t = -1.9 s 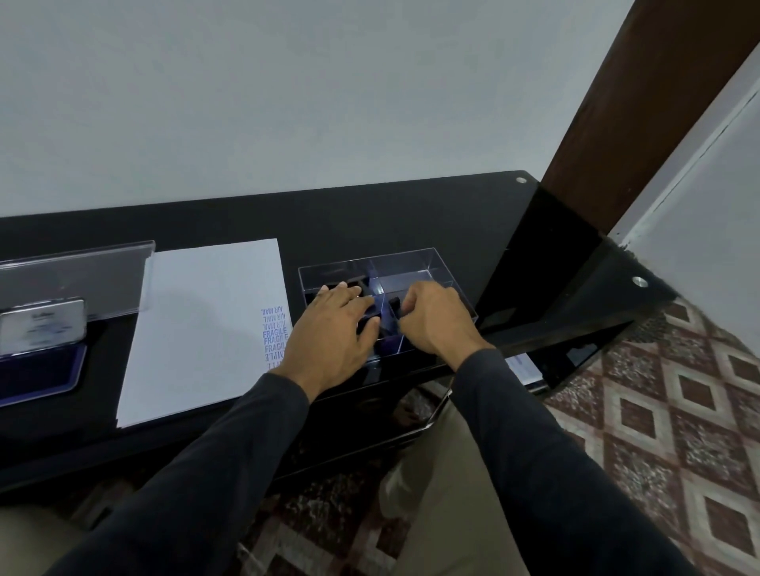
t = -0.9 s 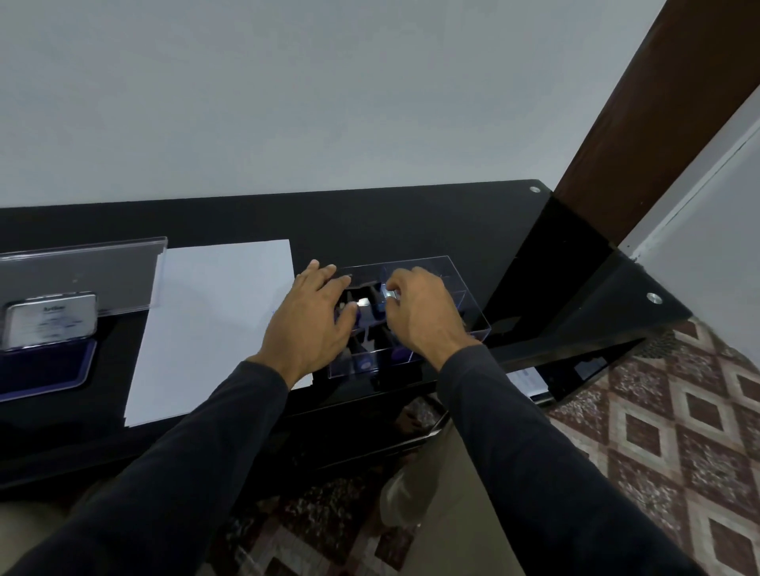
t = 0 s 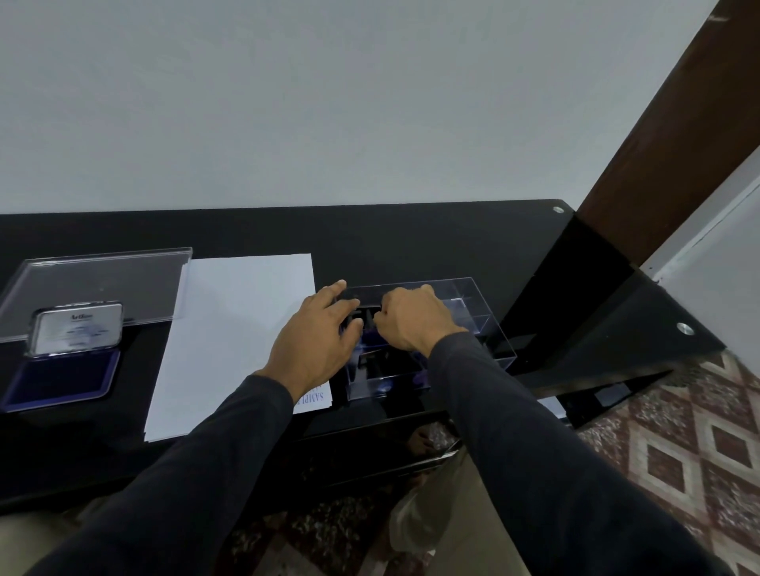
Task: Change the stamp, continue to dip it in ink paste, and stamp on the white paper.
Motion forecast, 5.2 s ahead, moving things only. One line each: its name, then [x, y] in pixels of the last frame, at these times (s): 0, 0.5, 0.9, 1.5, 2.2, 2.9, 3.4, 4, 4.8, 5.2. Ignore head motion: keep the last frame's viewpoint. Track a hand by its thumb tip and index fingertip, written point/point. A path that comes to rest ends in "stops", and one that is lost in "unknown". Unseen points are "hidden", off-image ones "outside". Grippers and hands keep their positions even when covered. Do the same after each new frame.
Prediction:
black rubber stamp with blue-tipped handle: [395, 306] [387, 301] [380, 307] [231, 309] [41, 354] [31, 364] [35, 366] [36, 369] stops
left hand: [358, 318]/[355, 298] [359, 318]/[355, 297] [352, 321]/[348, 298] [186, 348]/[176, 319] [9, 415]/outside stops
right hand: [379, 313]/[390, 321] [395, 300]/[394, 297] [390, 303]/[384, 299] [234, 306]/[231, 287] [46, 356]/[30, 336] [24, 363]/[15, 346] [16, 360]/[19, 351] [21, 359]/[18, 359] [22, 364]/[24, 363] [12, 357]/[17, 354]

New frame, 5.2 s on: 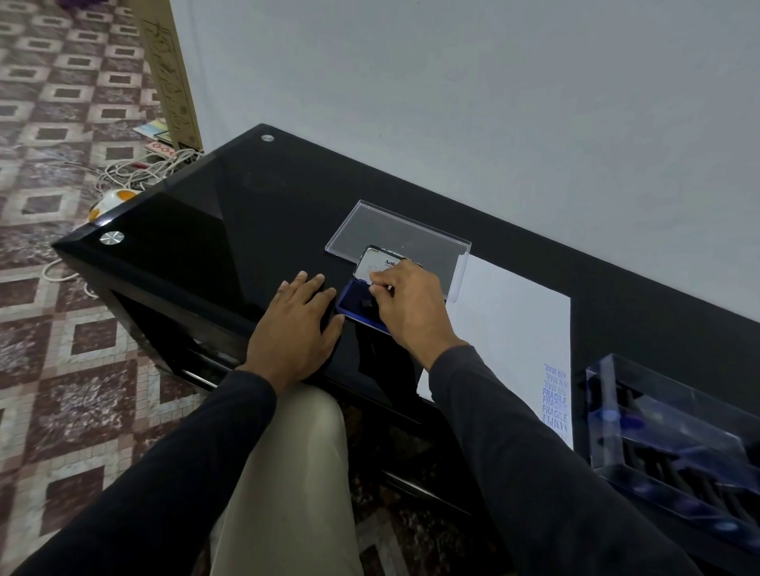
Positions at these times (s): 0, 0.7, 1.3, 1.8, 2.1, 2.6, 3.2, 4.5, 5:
black rubber stamp with blue-tipped handle: [378, 298] [377, 297] [377, 299] [377, 298] [379, 297] [380, 298] [483, 314] [571, 356] [569, 356]
left hand: [341, 314]/[331, 286] [338, 315]/[329, 287] [339, 316]/[329, 288] [339, 315]/[329, 287] [340, 315]/[330, 287] [340, 315]/[330, 285] [442, 314]/[434, 282] [530, 354]/[523, 331] [530, 354]/[522, 332]
right hand: [376, 281]/[373, 278] [377, 284]/[373, 281] [377, 285]/[373, 280] [378, 283]/[375, 282] [376, 286]/[373, 278] [378, 285]/[375, 275] [490, 310]/[489, 293] [579, 347]/[579, 334] [576, 347]/[577, 336]

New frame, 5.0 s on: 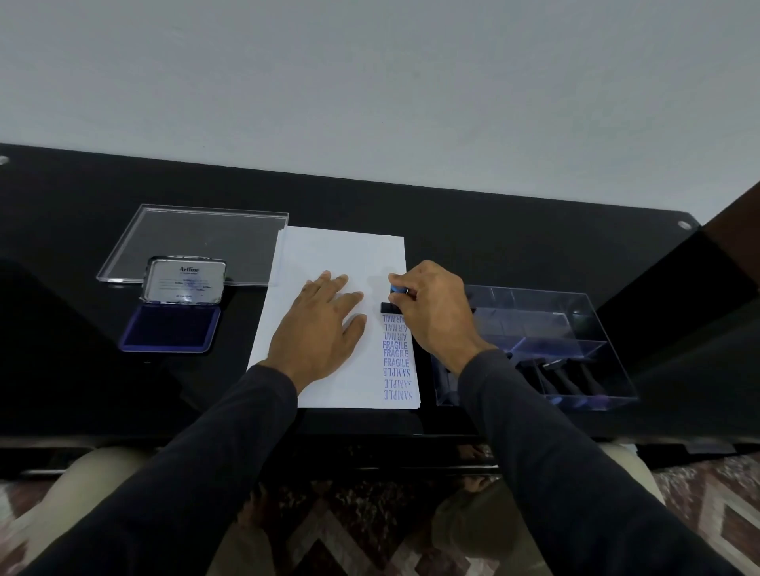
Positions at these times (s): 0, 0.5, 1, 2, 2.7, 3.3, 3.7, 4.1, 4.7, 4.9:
black rubber stamp with blue-tipped handle: [393, 302] [393, 302] [392, 302] [393, 303] [392, 304] [392, 304] [392, 303] [419, 277] stops
right hand: [395, 290]/[397, 279] [397, 289]/[401, 289] [401, 290]/[405, 294] [398, 291]/[403, 295] [399, 294]/[401, 299] [400, 293]/[400, 292] [399, 294]/[399, 293] [440, 272]/[440, 263] [446, 279]/[442, 268] [446, 279]/[442, 268]

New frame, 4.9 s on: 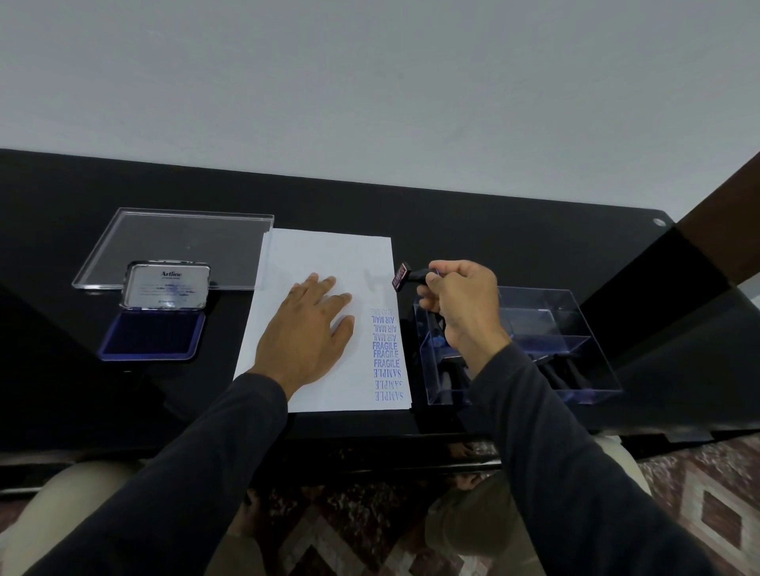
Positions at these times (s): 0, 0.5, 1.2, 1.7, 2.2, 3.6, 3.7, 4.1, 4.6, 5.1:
black rubber stamp with blue-tipped handle: [410, 277] [410, 277] [369, 276] [243, 286] [144, 308] [133, 327] stops
left hand: [351, 314]/[345, 292] [349, 314]/[345, 292] [314, 313]/[307, 285] [182, 337]/[166, 300] [102, 360]/[77, 330] [105, 362]/[90, 333] stops
right hand: [434, 279]/[430, 268] [434, 279]/[431, 268] [396, 276]/[392, 263] [271, 275]/[268, 262] [157, 298]/[146, 282] [136, 326]/[129, 310] [133, 320]/[127, 304] [133, 322]/[128, 304] [132, 316]/[130, 303] [134, 323]/[129, 303]

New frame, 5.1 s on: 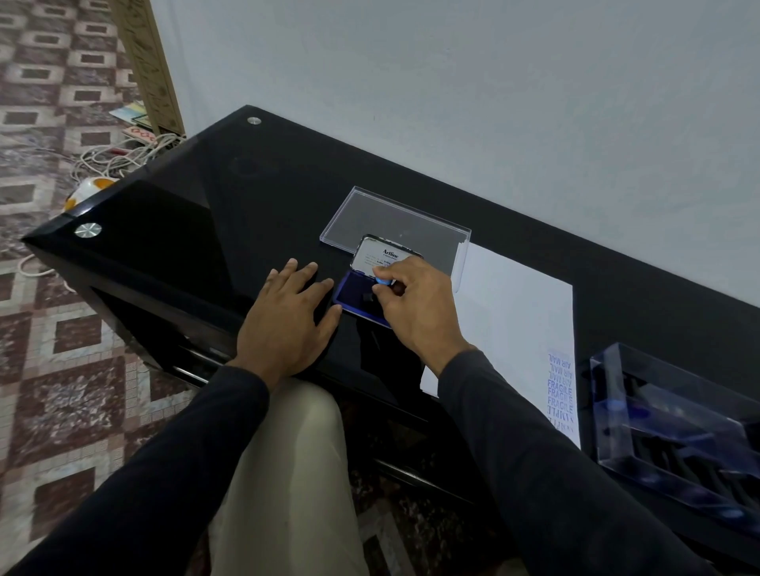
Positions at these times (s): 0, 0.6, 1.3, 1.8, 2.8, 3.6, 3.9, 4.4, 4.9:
black rubber stamp with blue-tipped handle: [375, 289] [375, 291] [375, 288] [375, 288] [394, 284] [582, 336] [591, 341] [576, 338] [573, 339]
left hand: [336, 306]/[327, 280] [337, 307]/[326, 280] [336, 307]/[326, 280] [336, 306]/[326, 279] [344, 304]/[333, 271] [529, 341]/[520, 309] [547, 347]/[538, 316] [539, 343]/[531, 318] [539, 343]/[530, 318]
right hand: [379, 286]/[379, 269] [379, 286]/[379, 270] [378, 285]/[378, 270] [379, 281]/[378, 264] [400, 280]/[399, 261] [594, 329]/[598, 311] [601, 336]/[606, 319] [584, 329]/[589, 314] [581, 329]/[584, 314]

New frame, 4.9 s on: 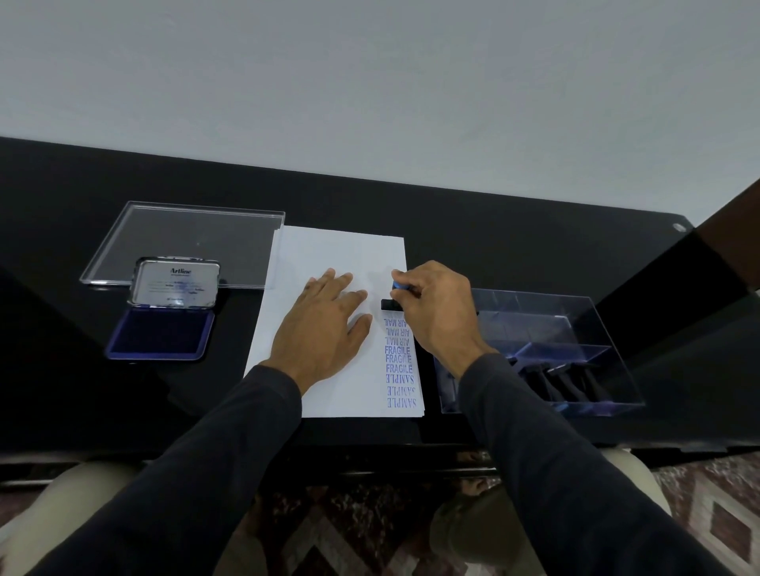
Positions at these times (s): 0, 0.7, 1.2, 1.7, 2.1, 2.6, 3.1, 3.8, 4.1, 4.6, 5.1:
black rubber stamp with blue-tipped handle: [394, 298] [394, 298] [394, 299] [394, 300] [395, 299] [394, 300] [393, 300] [393, 300] [394, 299] [397, 296] [423, 278]
right hand: [396, 286]/[399, 269] [397, 286]/[397, 274] [397, 287]/[399, 282] [396, 291]/[398, 285] [401, 288]/[400, 286] [398, 290]/[397, 283] [397, 289]/[397, 280] [398, 289]/[399, 285] [396, 289]/[397, 281] [403, 284]/[401, 280] [447, 275]/[449, 262]

